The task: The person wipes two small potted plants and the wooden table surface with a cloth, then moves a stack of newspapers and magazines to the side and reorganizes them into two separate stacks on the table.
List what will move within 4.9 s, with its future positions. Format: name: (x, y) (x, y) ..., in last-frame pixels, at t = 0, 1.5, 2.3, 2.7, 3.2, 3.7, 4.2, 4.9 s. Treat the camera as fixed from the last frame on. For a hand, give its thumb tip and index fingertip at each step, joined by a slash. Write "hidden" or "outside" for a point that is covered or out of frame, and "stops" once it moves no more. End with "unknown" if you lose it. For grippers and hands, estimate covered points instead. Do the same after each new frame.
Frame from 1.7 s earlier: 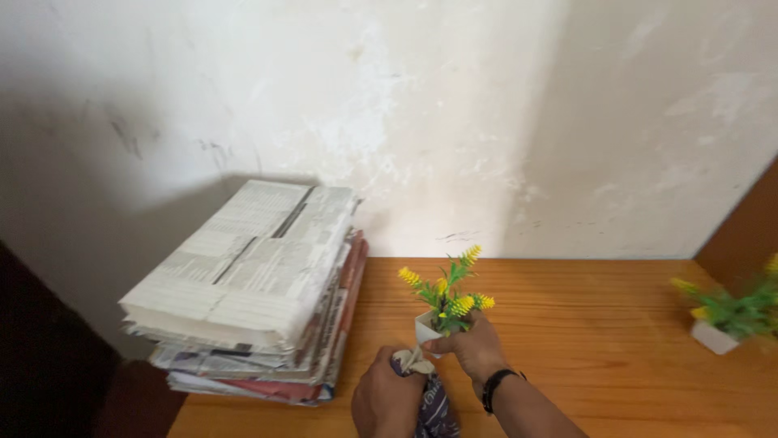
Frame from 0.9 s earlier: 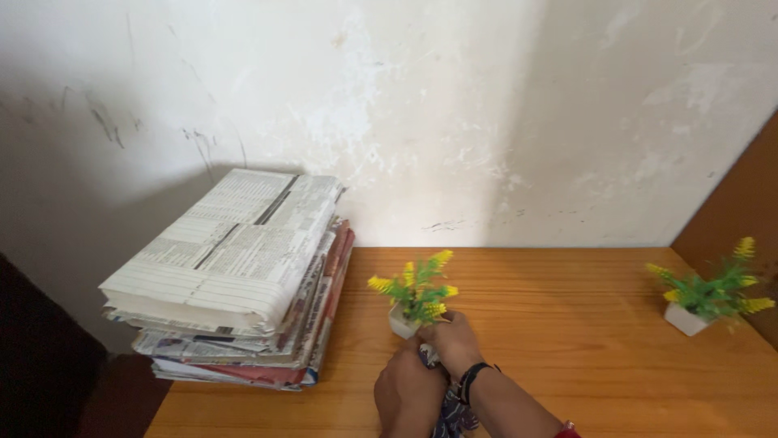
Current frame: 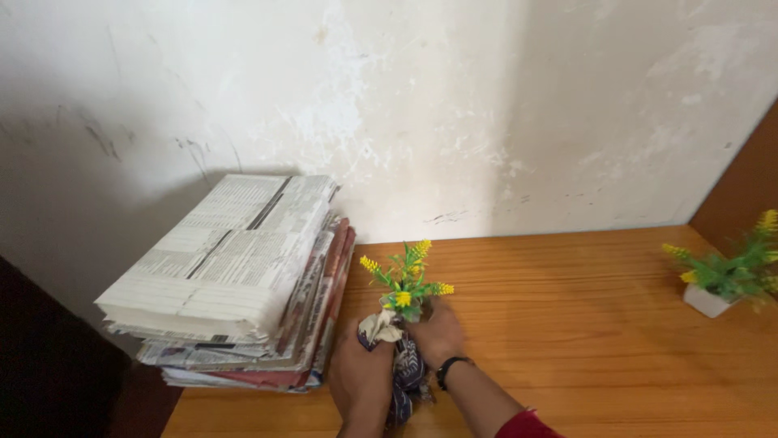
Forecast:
small yellow-flowered plant in white pot: (407, 296) (494, 302) (555, 316) (532, 288) (538, 269) (521, 289) (531, 277) (508, 277)
purple and cream patterned cloth: (396, 354) (464, 313) (515, 295) (418, 282) (417, 288) (428, 291) (456, 286) (467, 304)
left hand: (391, 331)/(371, 323) (471, 306)/(472, 291) (519, 305)/(509, 274) (432, 292)/(407, 262) (423, 297)/(402, 270) (425, 308)/(419, 278) (460, 318)/(457, 281) (485, 320)/(457, 266)
right hand: (405, 324)/(422, 304) (491, 341)/(491, 296) (551, 350)/(554, 310) (513, 317)/(537, 289) (534, 272)/(532, 292) (531, 263)/(517, 291) (535, 258)/(519, 285) (516, 259)/(489, 288)

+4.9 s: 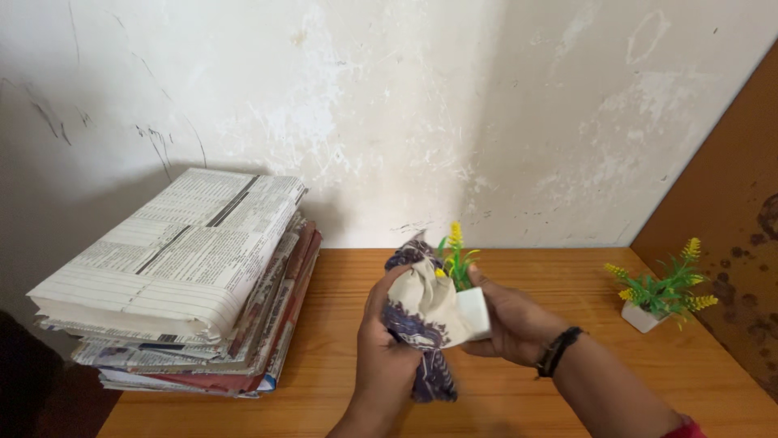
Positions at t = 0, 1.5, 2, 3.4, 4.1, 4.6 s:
small yellow-flowered plant in white pot: (463, 286) (463, 337) (423, 299) (340, 308) stops
small yellow-flowered plant in white pot: (656, 296) (656, 296) (656, 296) (656, 296) (651, 291) (577, 296)
purple and cream patterned cloth: (423, 311) (383, 337) (459, 392) (462, 373) (458, 359) (472, 369)
left hand: (440, 328)/(416, 273) (377, 329)/(375, 313) (416, 340)/(393, 319) (529, 362)/(514, 324) (609, 343)/(596, 309) (480, 384)/(449, 340)
right hand: (473, 270)/(447, 297) (487, 348)/(462, 326) (432, 324)/(432, 293) (592, 312)/(597, 300) (624, 309)/(644, 304) (560, 305)/(553, 311)

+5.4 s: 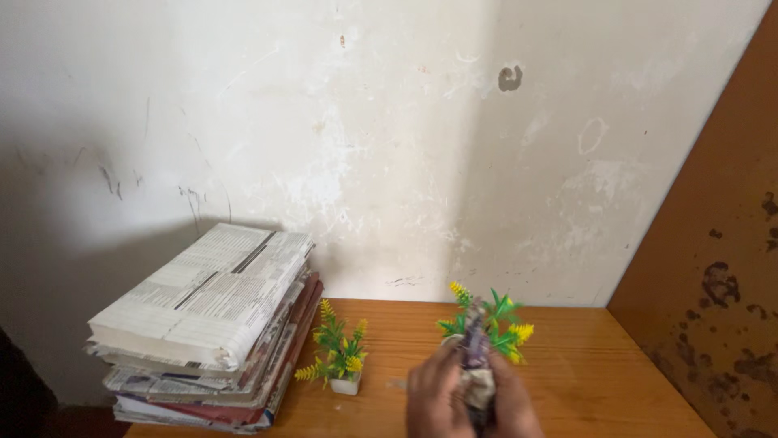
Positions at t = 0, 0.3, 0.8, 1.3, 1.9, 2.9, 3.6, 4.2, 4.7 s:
small yellow-flowered plant in white pot: (489, 333) (461, 340) (448, 337) (475, 327) (439, 326) (476, 328) (468, 324) (456, 323) (452, 328)
purple and cream patterned cloth: (477, 371) (419, 364) (415, 395) (455, 376) (408, 366) (462, 378) (445, 348) (442, 384) (485, 375)
left hand: (464, 379)/(461, 346) (409, 351)/(410, 345) (406, 357)/(399, 350) (450, 362)/(442, 348) (401, 359)/(394, 339) (454, 392)/(454, 366) (469, 376)/(435, 336) (433, 385)/(431, 356) (461, 408)/(478, 374)
right hand: (485, 345)/(466, 345) (446, 357)/(444, 356) (452, 350)/(441, 345) (475, 330)/(452, 348) (432, 350)/(418, 345) (470, 331)/(449, 353) (451, 341)/(435, 345) (475, 329)/(443, 340) (475, 350)/(450, 353)

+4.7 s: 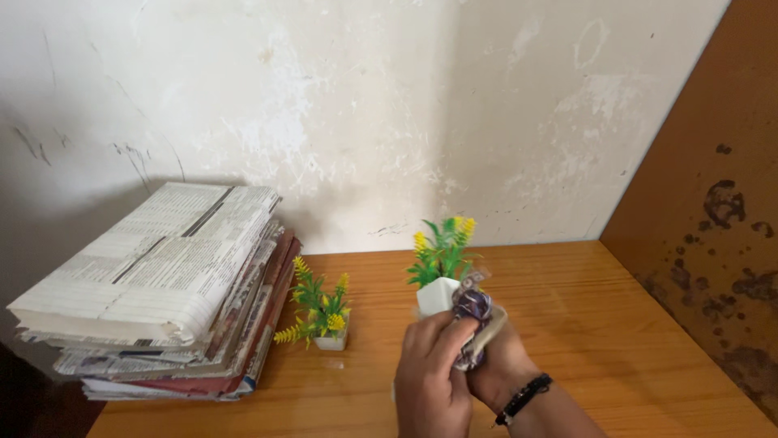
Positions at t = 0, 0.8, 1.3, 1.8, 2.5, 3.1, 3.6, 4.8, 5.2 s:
small yellow-flowered plant in white pot: (440, 273) (419, 250) (451, 253) (439, 269) (464, 285) (483, 286) (479, 294) (441, 297) (443, 299)
purple and cream patterned cloth: (477, 321) (431, 296) (438, 295) (450, 306) (425, 319) (448, 319) (433, 330) (406, 330) (417, 331)
left hand: (451, 358)/(468, 322) (412, 336)/(434, 288) (422, 328)/(426, 293) (431, 338)/(438, 301) (427, 316)/(415, 299) (446, 339)/(441, 307) (430, 326)/(420, 306) (400, 324)/(393, 302) (402, 330)/(400, 302)
right hand: (466, 294)/(439, 299) (444, 271)/(414, 277) (464, 264)/(429, 275) (474, 294)/(449, 293) (483, 294)/(457, 289) (502, 300)/(476, 286) (503, 300)/(471, 286) (474, 304)/(438, 304) (463, 309)/(430, 313)

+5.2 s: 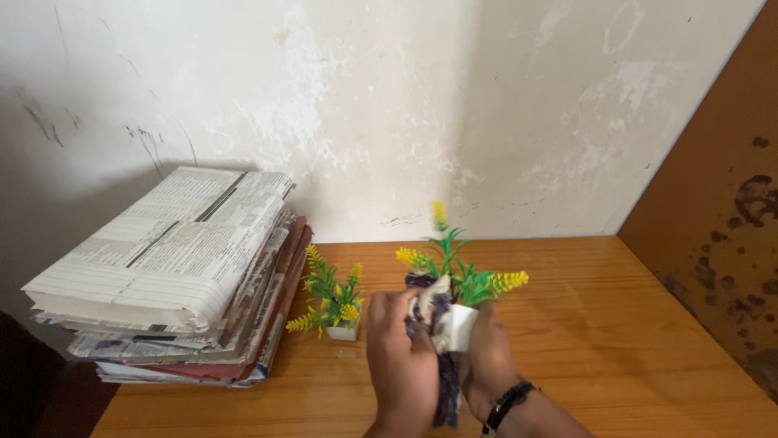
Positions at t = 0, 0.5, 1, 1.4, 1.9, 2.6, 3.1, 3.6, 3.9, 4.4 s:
small yellow-flowered plant in white pot: (459, 294) (477, 301) (468, 290) (467, 293) (467, 288) (450, 266) (481, 316) (517, 281) (481, 265) (506, 285)
purple and cream patterned cloth: (435, 326) (432, 316) (431, 327) (428, 329) (446, 358) (493, 299) (414, 288) (428, 320) (508, 301) (448, 299)
left hand: (419, 325)/(419, 295) (419, 302)/(417, 282) (431, 297)/(420, 282) (439, 309)/(426, 295) (419, 291)/(438, 296) (501, 327)/(488, 286) (413, 298)/(405, 254) (421, 309)/(406, 275) (489, 334)/(513, 293) (449, 293)/(420, 257)
right hand: (480, 306)/(446, 308) (482, 296)/(454, 320) (460, 289)/(447, 297) (457, 300)/(453, 305) (455, 302)/(457, 289) (473, 312)/(476, 288) (495, 341)/(490, 296) (514, 303)/(527, 273) (518, 284)/(501, 295) (500, 298)/(488, 301)

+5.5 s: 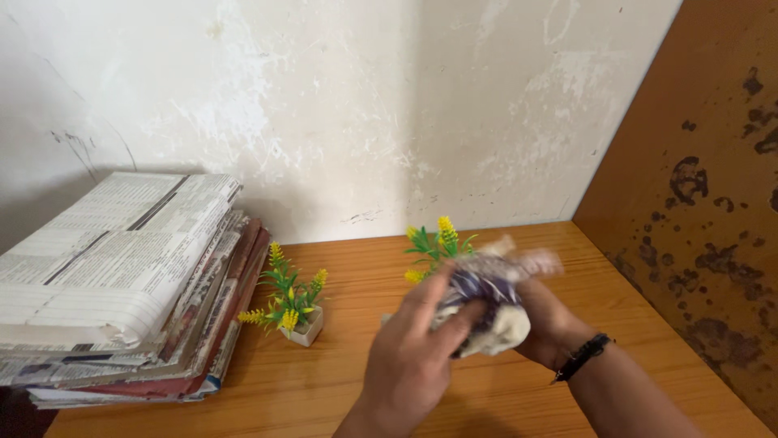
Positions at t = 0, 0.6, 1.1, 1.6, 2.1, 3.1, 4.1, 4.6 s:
small yellow-flowered plant in white pot: (444, 252) (448, 276) (447, 289) (448, 281) (460, 268) (459, 266) (445, 357) (479, 277)
purple and cream patterned cloth: (481, 304) (375, 287) (393, 296) (382, 274) (352, 296) (352, 294) (445, 305) (391, 319)
left hand: (433, 334)/(462, 295) (369, 301)/(358, 264) (375, 313)/(374, 276) (386, 304)/(368, 261) (345, 315)/(336, 284) (349, 303)/(342, 286) (411, 327)/(429, 295) (372, 342)/(381, 316)
right hand: (488, 262)/(462, 278) (451, 296)/(451, 294) (468, 275)/(448, 294) (465, 274)/(449, 295) (478, 270)/(454, 283) (479, 254)/(463, 273) (470, 355)/(458, 324) (471, 296)/(489, 277)

